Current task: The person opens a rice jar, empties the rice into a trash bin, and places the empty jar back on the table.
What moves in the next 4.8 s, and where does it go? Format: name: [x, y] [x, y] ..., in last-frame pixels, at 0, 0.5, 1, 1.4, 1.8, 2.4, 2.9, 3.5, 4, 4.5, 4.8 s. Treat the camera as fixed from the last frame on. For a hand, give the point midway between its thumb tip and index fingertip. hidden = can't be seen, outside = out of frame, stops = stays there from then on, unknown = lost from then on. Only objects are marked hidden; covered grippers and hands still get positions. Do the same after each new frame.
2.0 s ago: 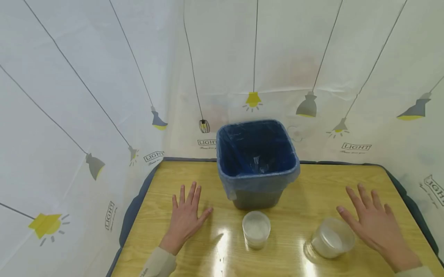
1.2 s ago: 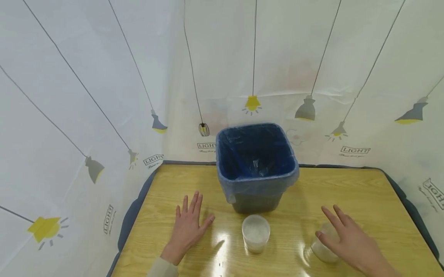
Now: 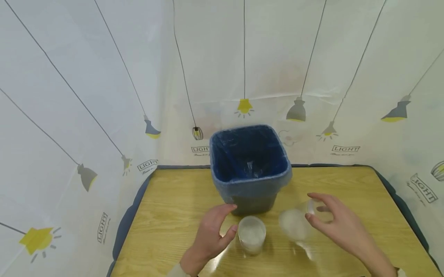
clear plastic rice jar: [298, 222] [283, 221] [280, 222] [277, 223] [276, 227] [274, 229] [273, 233] [270, 237] [269, 236] [267, 224] [265, 226]
clear plastic jar lid: [317, 213] [305, 208] [297, 211] [291, 211] [289, 214] [288, 216] [287, 220] [283, 227] [280, 225] [281, 214] [279, 217]
left hand: [236, 212] [271, 219] [277, 217] [274, 217] [275, 220] [275, 222] [272, 226] [269, 230] [269, 227] [264, 220] [263, 222]
right hand: [302, 200] [290, 196] [283, 198] [280, 196] [279, 201] [278, 204] [275, 209] [272, 215] [271, 214] [273, 206] [272, 210]

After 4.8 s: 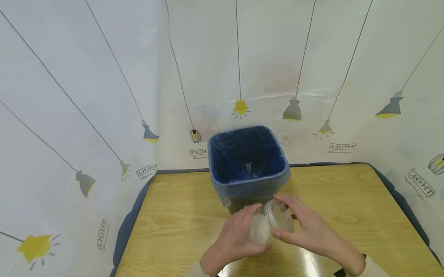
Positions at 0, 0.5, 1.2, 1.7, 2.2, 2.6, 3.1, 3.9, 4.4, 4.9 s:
right hand: [272, 209] [274, 215] [277, 201] [271, 207] [271, 214] [272, 218] [272, 204] [271, 215] [272, 217] [271, 205]

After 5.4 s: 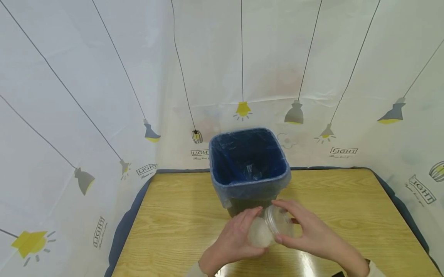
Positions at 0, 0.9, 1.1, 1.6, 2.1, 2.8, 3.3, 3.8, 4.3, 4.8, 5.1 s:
clear plastic rice jar: [264, 229] [264, 227] [263, 227] [263, 231] [262, 233] [263, 230] [262, 231] [261, 228] [254, 224] [252, 224] [249, 223]
clear plastic jar lid: [280, 222] [278, 217] [278, 218] [279, 224] [279, 224] [280, 221] [280, 224] [286, 220] [298, 221] [294, 236] [295, 238]
left hand: [263, 224] [262, 223] [262, 223] [263, 226] [262, 226] [263, 226] [263, 226] [258, 224] [252, 222] [251, 222] [248, 221]
right hand: [271, 214] [274, 207] [271, 209] [270, 217] [272, 217] [270, 214] [270, 219] [280, 212] [290, 210] [285, 230] [285, 234]

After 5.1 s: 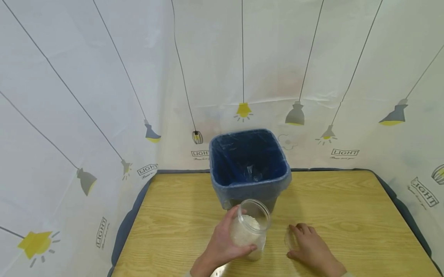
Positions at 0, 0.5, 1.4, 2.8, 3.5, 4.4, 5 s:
clear plastic rice jar: [249, 224] [239, 224] [195, 196] [213, 159] stops
left hand: [248, 223] [239, 222] [199, 195] [210, 158] stops
right hand: [286, 235] [286, 232] [300, 187] [282, 161] stops

